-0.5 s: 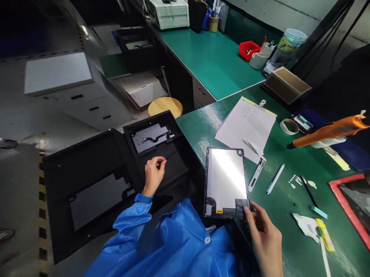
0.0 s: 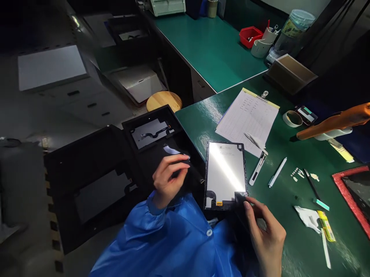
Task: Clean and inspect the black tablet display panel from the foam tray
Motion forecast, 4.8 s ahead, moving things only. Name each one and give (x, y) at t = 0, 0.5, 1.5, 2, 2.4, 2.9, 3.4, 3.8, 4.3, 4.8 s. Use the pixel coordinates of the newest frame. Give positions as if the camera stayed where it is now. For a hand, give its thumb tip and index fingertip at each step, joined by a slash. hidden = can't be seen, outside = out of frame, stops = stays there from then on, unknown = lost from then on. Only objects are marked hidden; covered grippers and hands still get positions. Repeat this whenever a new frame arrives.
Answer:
black tablet display panel: (226, 176) (227, 172) (226, 173) (225, 173) (224, 173) (225, 173) (225, 174) (226, 174) (224, 172) (245, 184)
black flex ribbon cable: (175, 153) (222, 175) (219, 175) (219, 176) (218, 176) (217, 176) (218, 176) (219, 176) (216, 178) (232, 185)
left hand: (184, 161)/(187, 168) (231, 189)/(238, 194) (215, 203)/(216, 199) (218, 206)/(216, 200) (219, 205)/(217, 201) (221, 204)/(217, 198) (223, 199)/(217, 198) (216, 188)/(216, 192) (219, 196)/(216, 193) (227, 206)/(223, 209)
right hand: (245, 204)/(242, 199) (235, 198)/(230, 190) (223, 194)/(224, 203) (221, 194)/(222, 202) (220, 193)/(221, 201) (220, 193)/(224, 204) (218, 193)/(223, 202) (227, 190)/(225, 194) (260, 180)/(260, 173) (285, 189)/(274, 196)

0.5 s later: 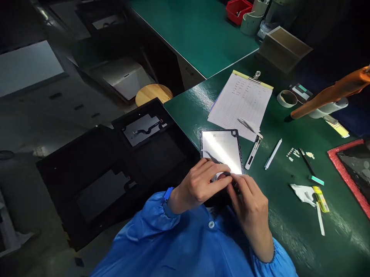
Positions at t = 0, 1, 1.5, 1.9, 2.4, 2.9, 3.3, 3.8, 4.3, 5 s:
black tablet display panel: (221, 158) (222, 160) (221, 160) (221, 160) (221, 160) (221, 161) (222, 161) (220, 159) (240, 167) (245, 173)
black flex ribbon cable: (215, 161) (215, 163) (215, 163) (214, 164) (214, 164) (214, 164) (215, 164) (212, 166) (226, 170) (229, 172)
left hand: (225, 174)/(232, 178) (213, 190)/(214, 187) (217, 192)/(215, 187) (218, 191)/(216, 188) (220, 190)/(215, 185) (220, 185)/(216, 185) (213, 176)/(214, 179) (216, 182)/(213, 180) (224, 191)/(220, 194) (223, 188)/(226, 171)
right hand: (230, 182)/(226, 175) (219, 180)/(222, 188) (218, 180)/(219, 188) (217, 180)/(219, 187) (217, 180)/(222, 189) (216, 180)/(221, 188) (223, 176)/(222, 180) (254, 162)/(255, 156) (278, 166)/(269, 176) (285, 169)/(269, 177)

